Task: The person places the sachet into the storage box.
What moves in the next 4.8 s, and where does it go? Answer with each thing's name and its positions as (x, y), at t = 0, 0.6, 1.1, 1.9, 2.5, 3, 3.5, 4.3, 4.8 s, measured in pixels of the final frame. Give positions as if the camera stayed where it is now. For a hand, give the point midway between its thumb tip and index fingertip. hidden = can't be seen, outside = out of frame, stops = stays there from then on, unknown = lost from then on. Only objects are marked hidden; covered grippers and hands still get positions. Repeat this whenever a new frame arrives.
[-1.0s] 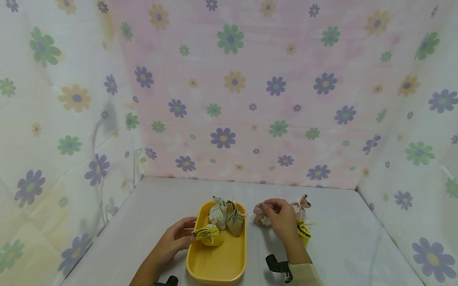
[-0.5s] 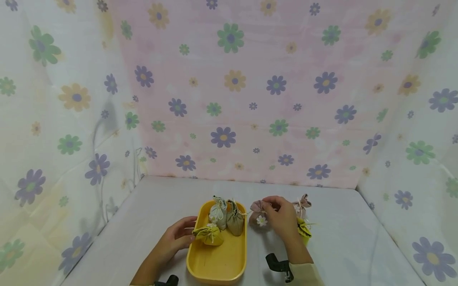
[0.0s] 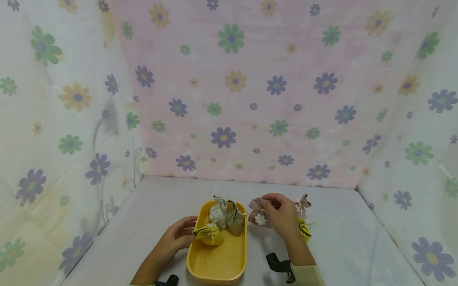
pink sachet with white flower: (259, 214) (259, 214) (257, 216) (241, 221) (233, 227) (231, 230) (233, 236) stops
right hand: (257, 199) (257, 197) (254, 197) (239, 205) (231, 211) (229, 214) (231, 217) (241, 213) (267, 216)

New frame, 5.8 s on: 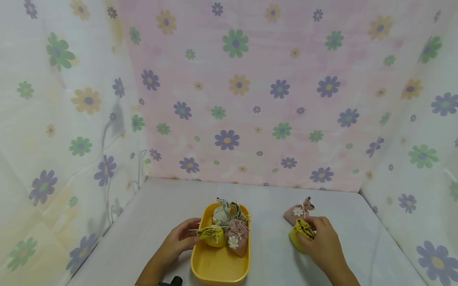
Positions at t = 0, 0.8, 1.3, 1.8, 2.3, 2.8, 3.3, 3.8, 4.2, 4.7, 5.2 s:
yellow drawstring sachet: (301, 237) (299, 238) (297, 236) (293, 234) (286, 232) (278, 231) (268, 231) (256, 234) (242, 239) (227, 247) (216, 251)
right hand: (296, 227) (300, 223) (298, 221) (293, 219) (286, 217) (277, 216) (267, 216) (252, 218) (239, 224) (221, 231) (210, 237)

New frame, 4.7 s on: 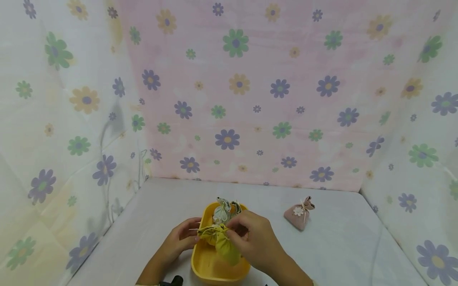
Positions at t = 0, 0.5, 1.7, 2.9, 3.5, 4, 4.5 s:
yellow drawstring sachet: (227, 247) (217, 250) (213, 260) stops
right hand: (221, 231) (210, 237) (235, 222) (276, 205) (297, 200) (301, 199) (301, 199)

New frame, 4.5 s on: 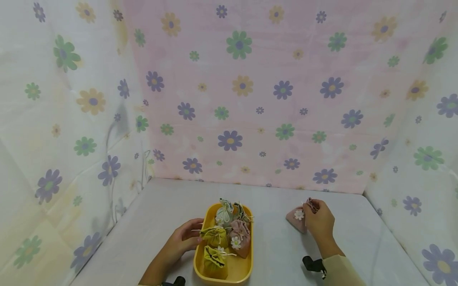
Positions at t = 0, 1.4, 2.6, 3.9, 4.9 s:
pink sachet with white flower: (298, 217) (299, 214) (282, 220) (262, 240) (242, 248)
right hand: (304, 202) (302, 199) (285, 200) (261, 214) (240, 226)

